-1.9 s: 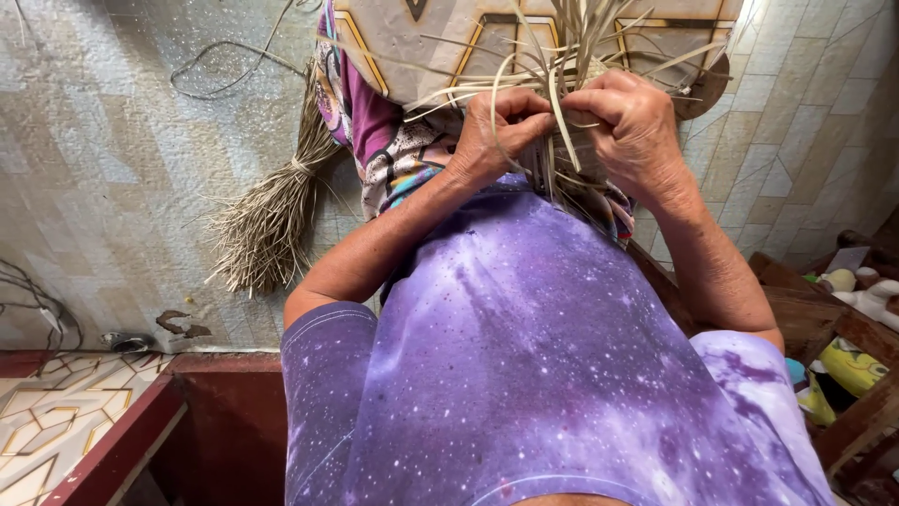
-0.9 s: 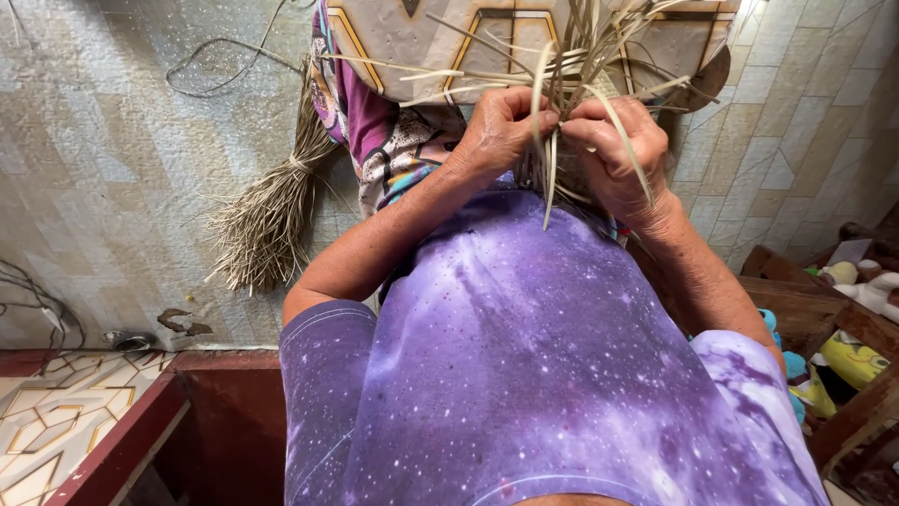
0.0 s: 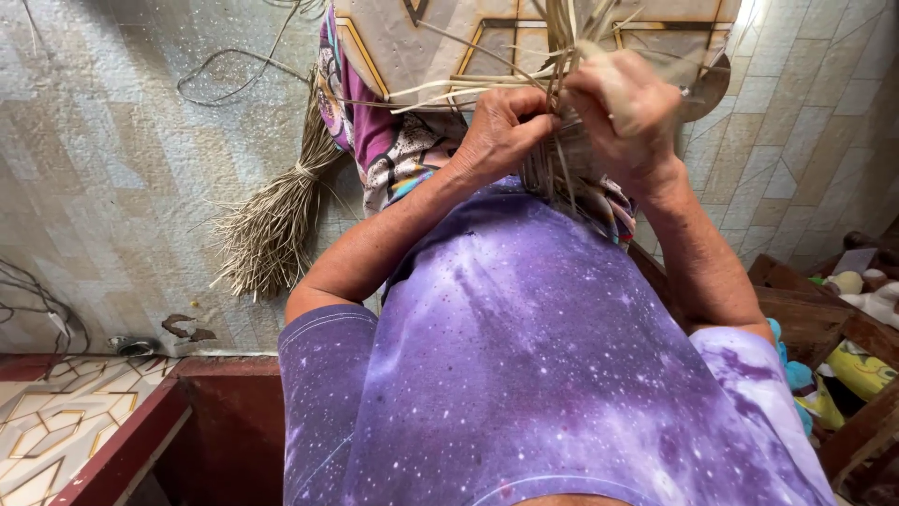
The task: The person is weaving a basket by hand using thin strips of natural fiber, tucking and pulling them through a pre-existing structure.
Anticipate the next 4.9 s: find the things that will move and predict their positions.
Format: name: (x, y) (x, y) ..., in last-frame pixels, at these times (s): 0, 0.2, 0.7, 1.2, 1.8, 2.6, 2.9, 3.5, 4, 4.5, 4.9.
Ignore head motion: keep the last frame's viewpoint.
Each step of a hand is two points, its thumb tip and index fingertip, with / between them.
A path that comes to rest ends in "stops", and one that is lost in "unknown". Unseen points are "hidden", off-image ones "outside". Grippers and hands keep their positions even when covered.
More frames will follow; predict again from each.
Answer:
partly woven straw basket: (576, 115) (580, 115) (582, 114) (583, 111) (597, 107) (589, 96) (588, 88) (584, 97) (589, 106) (604, 83) (613, 87)
left hand: (553, 121)/(543, 135) (553, 121)/(537, 134) (559, 124)/(555, 127) (555, 121)/(561, 114) (569, 123)/(572, 121) (559, 124)/(558, 107) (554, 102)/(541, 114) (540, 114)/(536, 118) (540, 127)/(539, 131) (553, 112)/(561, 108) (568, 115)/(576, 111)
right hand: (578, 83)/(574, 79) (586, 94)/(583, 98) (566, 106)/(568, 109) (568, 110)/(561, 107) (564, 148)/(564, 146) (565, 116)/(560, 100) (545, 127)/(571, 124) (556, 139)/(615, 76) (627, 120)/(641, 71) (624, 92)/(647, 39) (694, 91)/(699, 90)

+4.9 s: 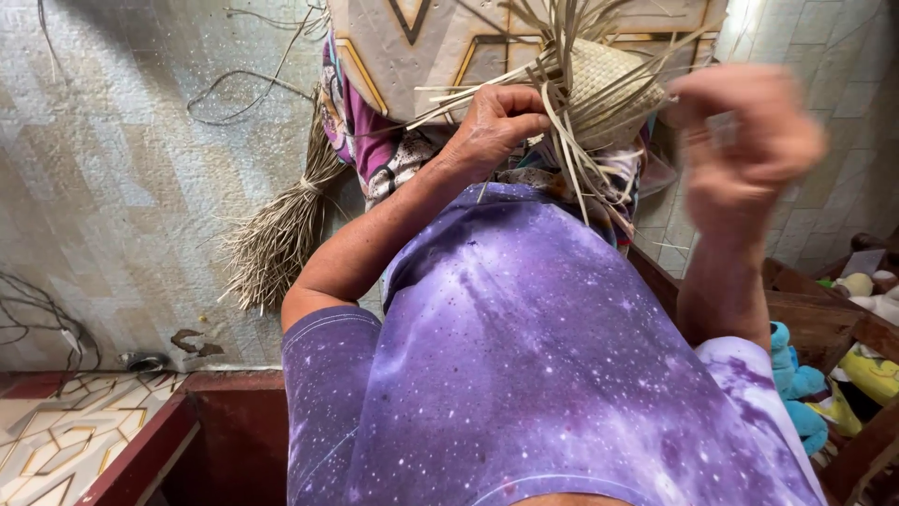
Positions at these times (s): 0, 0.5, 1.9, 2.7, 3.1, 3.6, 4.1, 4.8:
partly woven straw basket: (598, 96) (591, 102) (609, 106) (598, 113) (597, 115) (597, 116) (595, 120) (585, 125)
left hand: (556, 123)/(564, 119) (570, 125)/(568, 118) (570, 126)/(573, 128) (569, 122)/(563, 130) (560, 120)/(557, 124) (564, 126)/(556, 129) (560, 128)/(559, 132) (549, 135)/(543, 141)
right hand: (671, 96)/(674, 94) (554, 106)/(557, 103) (567, 143)/(565, 138) (595, 101)/(612, 64) (601, 113)/(614, 108) (563, 134)/(570, 105) (556, 139)/(562, 137) (562, 95)/(561, 96)

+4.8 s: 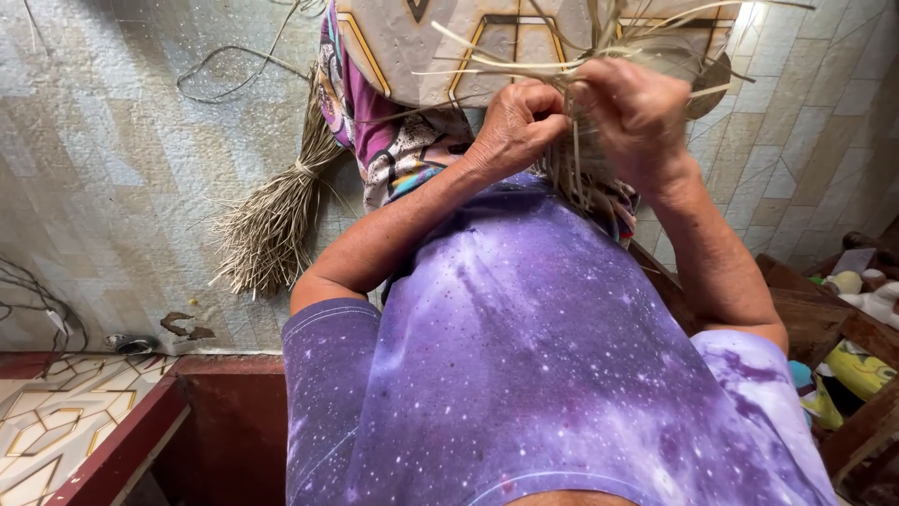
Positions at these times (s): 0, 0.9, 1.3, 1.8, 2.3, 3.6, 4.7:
partly woven straw basket: (601, 112) (604, 113) (603, 107) (607, 108) (596, 114) (580, 124) (549, 98)
left hand: (562, 122)/(555, 129) (571, 115)/(568, 118) (564, 116)/(559, 127) (568, 121)/(561, 128) (558, 127)/(550, 134) (531, 142)/(522, 144) (466, 133)/(463, 117)
right hand: (581, 79)/(580, 81) (571, 91)/(576, 100) (578, 130)/(570, 127) (577, 125)/(580, 123) (590, 100)/(588, 100) (589, 147)/(623, 83) (706, 105)/(705, 62)

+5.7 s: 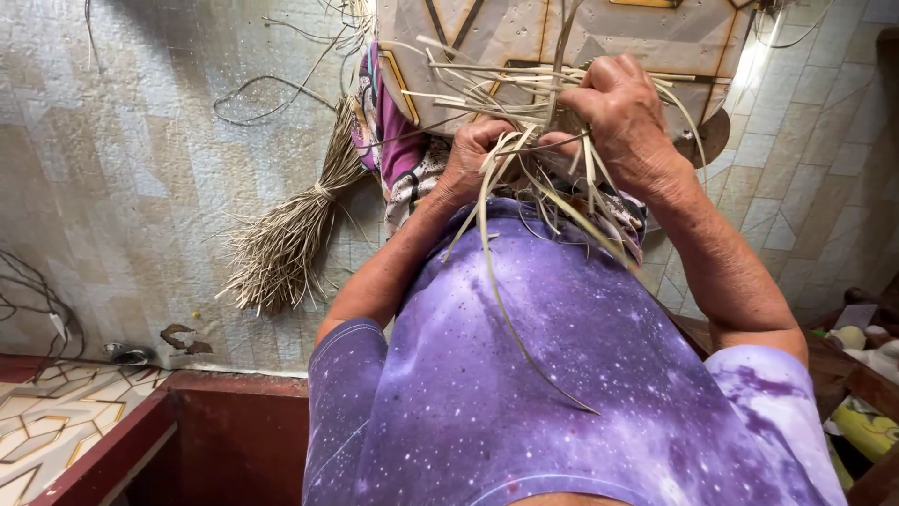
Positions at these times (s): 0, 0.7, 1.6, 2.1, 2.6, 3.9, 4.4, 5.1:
partly woven straw basket: (565, 132) (567, 131) (572, 138) (590, 125) (597, 116) (611, 125) (623, 115) (627, 113)
left hand: (531, 149)/(521, 150) (535, 147)/(531, 144) (539, 134)/(503, 151) (540, 144)/(524, 151) (548, 130)/(545, 128) (577, 126)/(571, 119) (576, 111)/(552, 137) (571, 144)/(567, 146)
right hand: (538, 145)/(567, 107) (541, 88)/(575, 112) (555, 92)/(550, 90) (599, 11)/(588, 24) outside/(820, 2) (570, 133)/(577, 121) (558, 175)/(597, 146) (592, 154)/(621, 151)

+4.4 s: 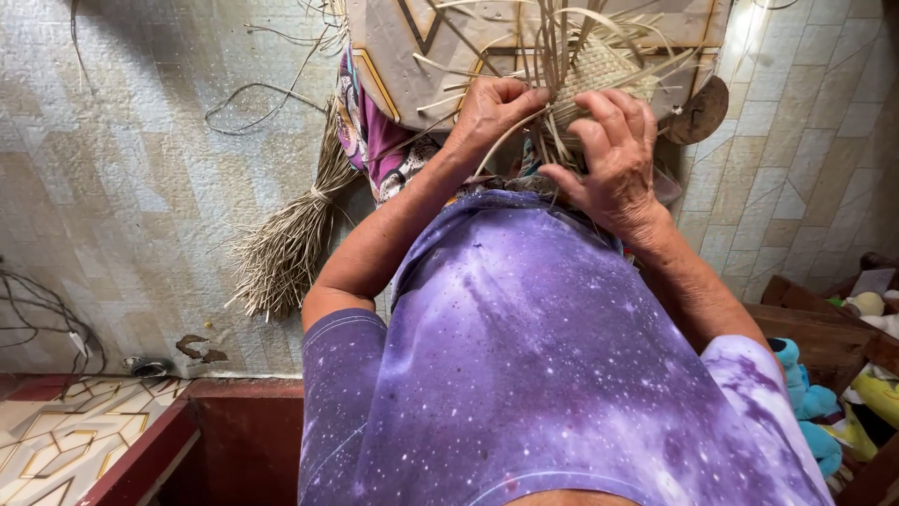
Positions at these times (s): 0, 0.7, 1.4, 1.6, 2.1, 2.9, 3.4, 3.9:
partly woven straw basket: (598, 93) (605, 90) (609, 96) (610, 94) (619, 96) (614, 100) (626, 101) (631, 96)
left hand: (551, 93)/(528, 122) (550, 127)/(546, 129) (568, 138)/(572, 134) (562, 138)/(571, 136) (566, 134)/(582, 128) (559, 129)/(577, 127) (567, 135)/(574, 134) (572, 141)/(587, 134)
right hand: (536, 161)/(575, 128) (571, 136)/(601, 131) (584, 127)/(591, 136) (580, 127)/(607, 121) (619, 140)/(610, 130) (572, 104)/(571, 115) (579, 148)/(573, 142) (581, 146)/(577, 146)

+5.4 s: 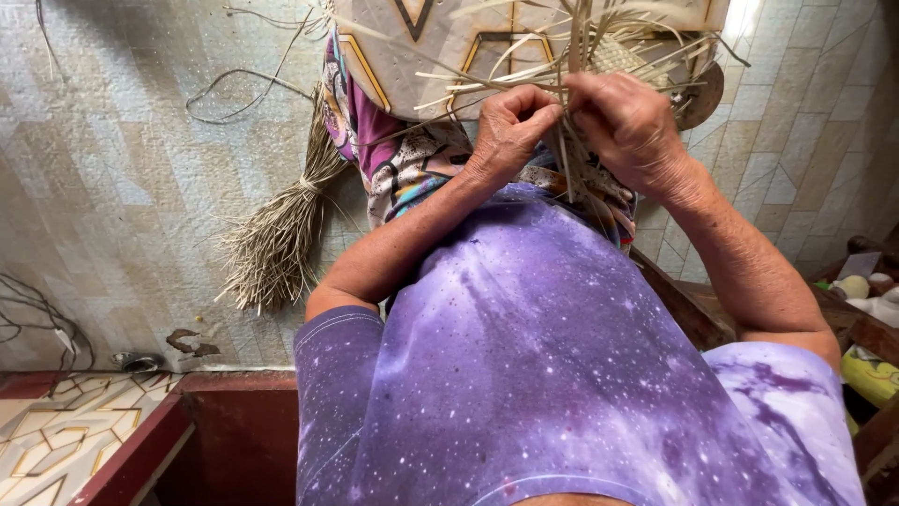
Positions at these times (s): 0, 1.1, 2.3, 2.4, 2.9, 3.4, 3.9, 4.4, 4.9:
partly woven straw basket: (612, 87) (609, 94) (608, 103) (610, 101) (612, 107) (606, 114) (601, 114) (602, 103) (606, 82)
left hand: (558, 108)/(555, 118) (560, 114)/(565, 114) (558, 113)/(557, 127) (558, 114)/(556, 130) (567, 129)/(561, 141) (562, 134)/(557, 141) (570, 127)/(566, 132) (564, 121)/(556, 133) (567, 104)/(555, 114)
right hand: (574, 112)/(564, 82) (586, 97)/(570, 106) (563, 110)/(570, 110) (558, 126)/(564, 125) (575, 140)/(579, 136) (572, 98)/(577, 102) (577, 113)/(580, 110) (563, 142)/(569, 140) (570, 132)/(569, 125)

